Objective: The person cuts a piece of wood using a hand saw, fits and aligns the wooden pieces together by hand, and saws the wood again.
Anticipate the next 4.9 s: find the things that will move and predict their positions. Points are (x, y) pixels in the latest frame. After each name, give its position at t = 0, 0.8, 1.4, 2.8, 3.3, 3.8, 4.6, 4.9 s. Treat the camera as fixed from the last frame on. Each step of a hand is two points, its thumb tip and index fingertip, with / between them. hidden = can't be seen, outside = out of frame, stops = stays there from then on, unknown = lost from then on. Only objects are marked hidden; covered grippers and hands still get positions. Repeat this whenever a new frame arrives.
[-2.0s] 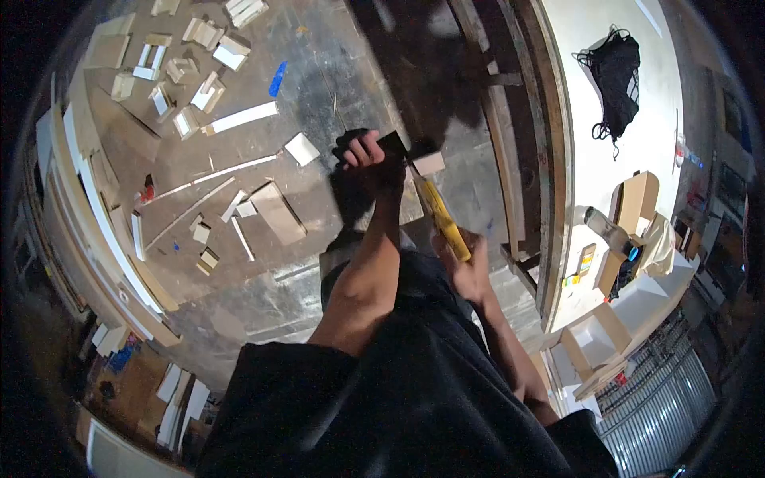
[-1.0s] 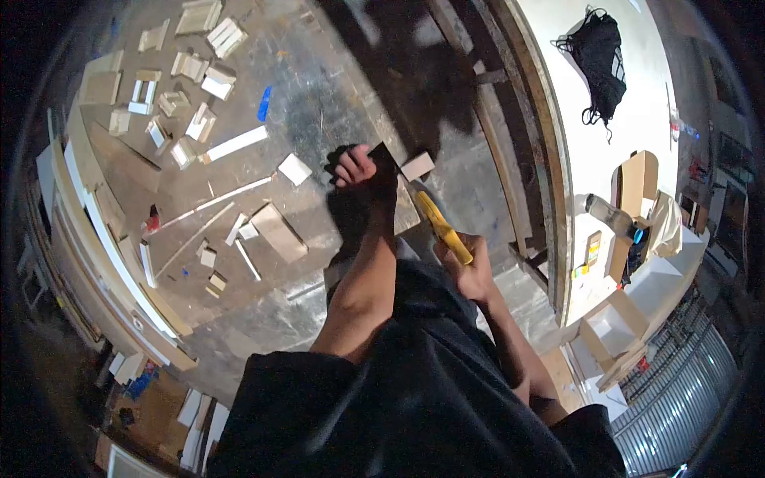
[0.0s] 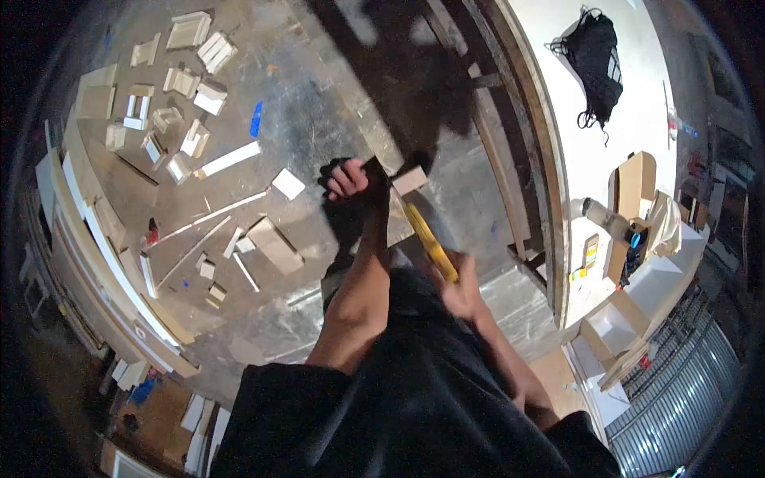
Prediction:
hand saw with yellow handle: (414, 215) (410, 213) (420, 228) (427, 239) (421, 225) (405, 212) stops
right hand: (421, 254)/(424, 247) (418, 261)/(430, 252) (429, 281)/(435, 281) (432, 287)/(434, 277) (428, 273)/(429, 270) (413, 259)/(414, 255) (421, 266)/(423, 268) (414, 263)/(419, 260)

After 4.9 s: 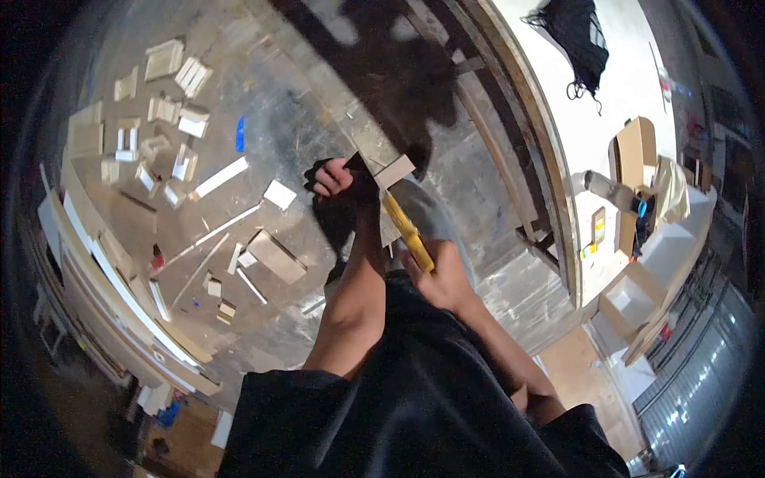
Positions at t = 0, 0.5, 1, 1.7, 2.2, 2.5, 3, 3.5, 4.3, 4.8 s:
hand saw with yellow handle: (393, 209) (398, 207) (390, 200) (390, 206) (401, 216) (423, 224) (425, 228) (413, 216) (414, 221) (438, 226)
right hand: (407, 258)/(413, 254) (411, 260)/(424, 258) (401, 251)/(406, 250) (392, 254)/(397, 251) (418, 271)/(421, 264) (450, 268)/(449, 265) (435, 281)/(442, 272) (434, 253)/(436, 251) (432, 262)/(436, 258) (458, 270)/(457, 269)

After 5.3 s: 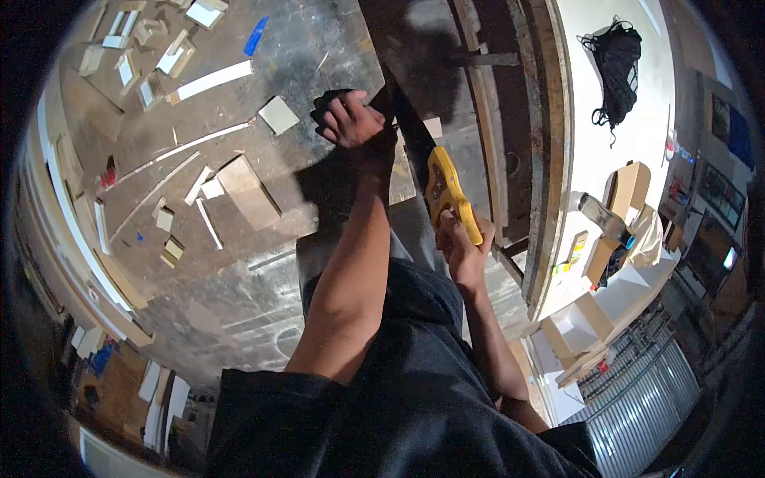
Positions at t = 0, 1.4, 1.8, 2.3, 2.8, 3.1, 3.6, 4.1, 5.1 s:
hand saw with yellow handle: (438, 165) (435, 163) (442, 147) (434, 153) (429, 166) (434, 165) (440, 168) (447, 153) (460, 176)
short wooden strip: (430, 128) (426, 127) (432, 121) (428, 127) (420, 130) (418, 127) (417, 127) (422, 125) (416, 109)
left hand: (364, 110)/(360, 95) (378, 99)/(362, 92) (371, 105)/(367, 95) (377, 108)/(364, 101) (370, 109)/(361, 97) (374, 103)/(366, 93) (372, 106)/(369, 93) (375, 104)/(375, 92) (368, 90)/(364, 74)
right hand: (447, 212)/(444, 214) (450, 206)/(450, 208) (457, 191)/(460, 193) (447, 199)/(450, 206) (432, 215)/(445, 207) (436, 217)/(439, 223) (446, 226)/(452, 236) (454, 203)/(457, 218) (465, 240)/(463, 230)

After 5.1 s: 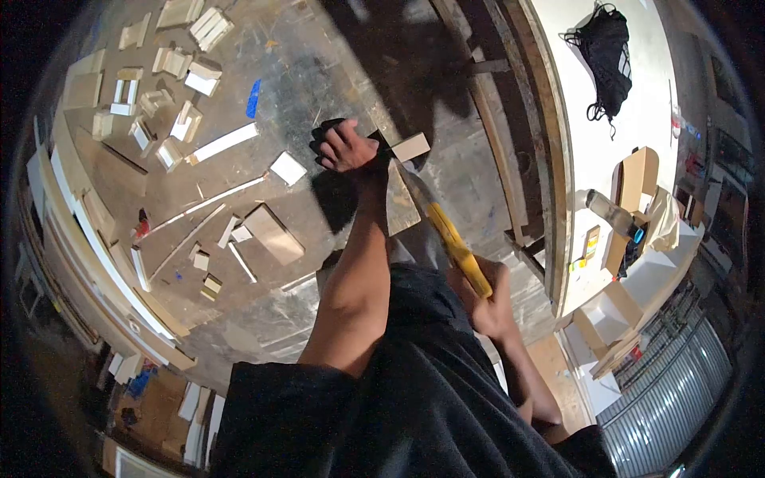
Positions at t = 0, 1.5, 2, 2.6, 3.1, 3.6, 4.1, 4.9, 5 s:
hand saw with yellow handle: (438, 219) (422, 180) (411, 202) (417, 200) (437, 221) (438, 226) (438, 221) (427, 207) (448, 230)
right hand: (443, 275)/(446, 262) (416, 209)/(435, 223) (418, 229)/(426, 251) (438, 251)/(437, 256) (443, 263)/(453, 250) (446, 272)/(446, 273) (453, 276)/(453, 280) (441, 272)/(444, 271) (452, 297)/(454, 291)

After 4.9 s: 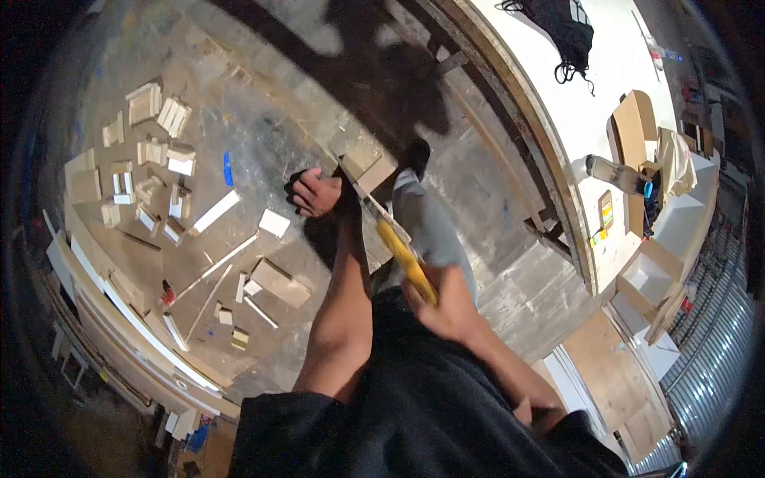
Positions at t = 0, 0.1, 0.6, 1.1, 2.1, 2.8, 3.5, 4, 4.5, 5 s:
hand saw with yellow handle: (386, 232) (405, 251) (393, 241) (389, 233) (403, 248) (418, 145) (369, 155) (375, 155) (383, 199) (354, 204)
short wooden strip: (372, 178) (371, 178) (370, 179) (370, 180) (371, 178) (365, 183) (366, 182) (364, 183) (358, 190) (371, 177)
right hand: (413, 292)/(419, 290) (420, 315)/(426, 309) (418, 293)/(422, 295) (417, 290)/(419, 291) (418, 297)/(421, 294) (407, 158)/(415, 169) (378, 164)/(382, 173) (387, 163)/(393, 174) (403, 236)/(410, 240) (364, 236)/(381, 247)

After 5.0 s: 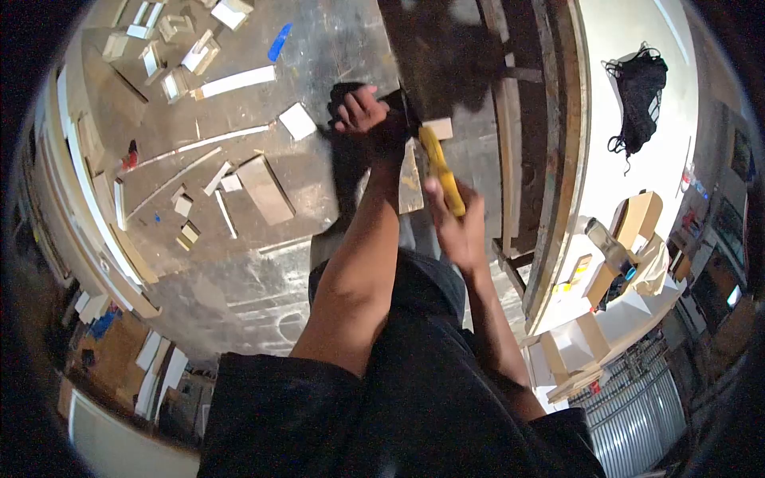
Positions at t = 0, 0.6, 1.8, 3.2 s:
hand saw with yellow handle: (430, 146) (437, 158) (436, 184) (447, 219)
right hand: (428, 184)/(431, 203) (437, 192)/(438, 223) (434, 237)/(436, 238) (445, 274)/(447, 282)

